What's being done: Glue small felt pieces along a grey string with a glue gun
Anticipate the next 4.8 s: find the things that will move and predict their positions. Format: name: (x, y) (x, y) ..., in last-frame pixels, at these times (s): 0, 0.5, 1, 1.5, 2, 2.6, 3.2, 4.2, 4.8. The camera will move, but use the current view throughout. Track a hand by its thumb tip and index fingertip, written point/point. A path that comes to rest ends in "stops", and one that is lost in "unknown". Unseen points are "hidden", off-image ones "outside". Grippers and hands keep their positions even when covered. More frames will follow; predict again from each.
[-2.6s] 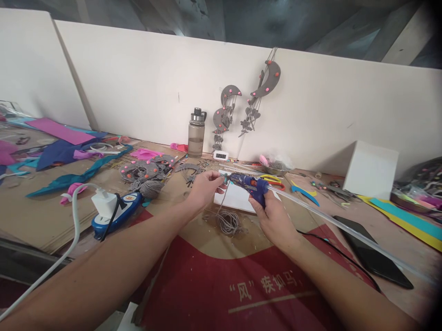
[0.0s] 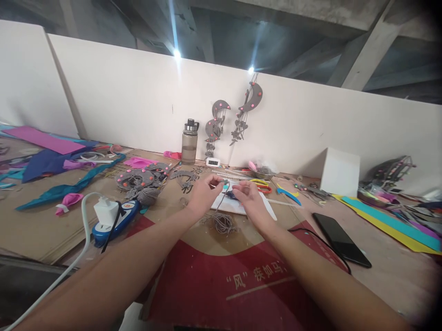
left hand: (224, 184)/(223, 183) (219, 180)/(218, 182) (225, 186)/(225, 185) (223, 185)/(223, 185) (224, 188)/(224, 188) (227, 190)/(228, 191) (225, 191)/(230, 193) (225, 184)/(223, 186) (228, 187)/(229, 187)
right hand: (235, 189)/(240, 185) (227, 181)/(228, 183) (231, 181)/(228, 189) (230, 182)/(231, 186) (231, 181)/(230, 189) (229, 179)/(230, 191) (226, 181)/(229, 191) (229, 185)/(226, 186) (231, 185)/(230, 187)

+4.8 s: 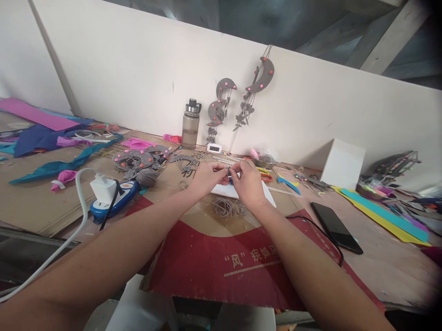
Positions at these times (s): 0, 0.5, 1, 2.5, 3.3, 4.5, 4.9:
left hand: (230, 171)/(231, 172) (232, 173)/(232, 174) (230, 174)/(227, 172) (231, 169)/(228, 168) (234, 170)/(231, 170) (227, 170)/(223, 169) (234, 172)/(232, 170)

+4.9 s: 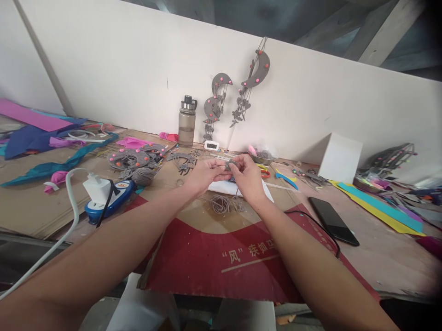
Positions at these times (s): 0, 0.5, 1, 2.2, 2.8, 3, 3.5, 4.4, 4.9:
small grey and teal felt piece: (228, 165) (224, 167) (226, 168) (223, 167) (206, 157) (196, 154) (187, 153) (214, 171) (213, 169)
left hand: (230, 168)/(229, 167) (226, 168)/(223, 169) (228, 169)/(227, 168) (224, 166)/(221, 166) (207, 157)/(205, 158) (196, 152)/(195, 154) (186, 151)/(187, 153) (209, 173)/(212, 171) (210, 171)/(213, 170)
right hand: (232, 165)/(233, 162) (228, 168)/(229, 165) (230, 166)/(231, 166) (231, 166)/(231, 170) (227, 170)/(227, 175) (233, 162)/(232, 168) (261, 158)/(254, 163) (204, 201)/(201, 204) (230, 179)/(226, 174)

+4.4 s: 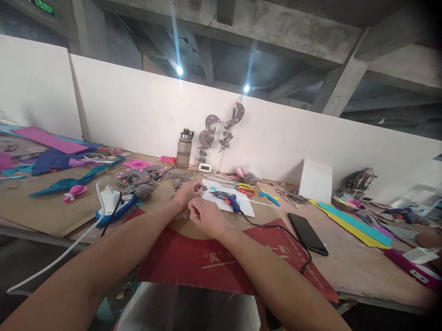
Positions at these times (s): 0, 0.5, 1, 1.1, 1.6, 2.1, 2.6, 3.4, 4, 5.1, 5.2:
right hand: (193, 210)/(190, 212) (215, 193)/(212, 189) (222, 190)/(215, 191) (221, 190)/(214, 191) (214, 196)/(208, 193) (216, 194)/(210, 192) stops

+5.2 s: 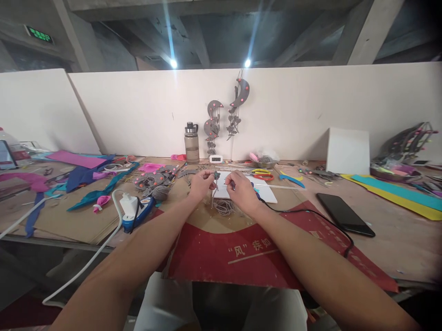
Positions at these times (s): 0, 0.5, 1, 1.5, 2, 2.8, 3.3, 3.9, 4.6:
small grey and teal felt piece: (217, 176) (218, 175) (218, 176) (219, 176) (219, 176) (223, 177) (224, 178) (228, 178) (217, 170)
left hand: (215, 176)/(216, 175) (216, 177)/(216, 175) (216, 177)/(216, 176) (217, 178)/(217, 177) (217, 177)/(217, 176) (220, 178)/(222, 179) (221, 178)/(223, 179) (226, 178)/(227, 180) (217, 171)/(216, 173)
right hand: (233, 186)/(228, 186) (233, 186)/(228, 186) (233, 187)/(228, 187) (233, 187)/(227, 187) (233, 187)/(228, 187) (232, 186)/(227, 187) (232, 179)/(228, 181) (232, 177)/(233, 179) (225, 180)/(224, 185)

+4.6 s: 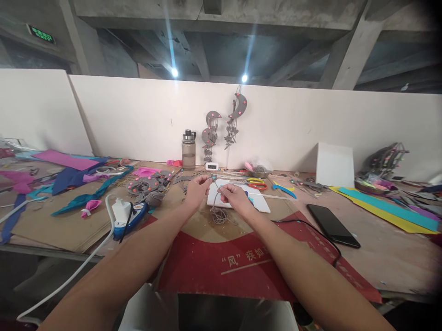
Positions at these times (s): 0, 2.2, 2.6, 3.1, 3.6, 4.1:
blue hot glue gun: (247, 198) (230, 171) (228, 174) stops
right hand: (220, 189)/(219, 193) (230, 182)/(230, 175) (229, 185)/(229, 171) (229, 185)/(229, 173) (228, 185)/(229, 175) (229, 185)/(230, 177)

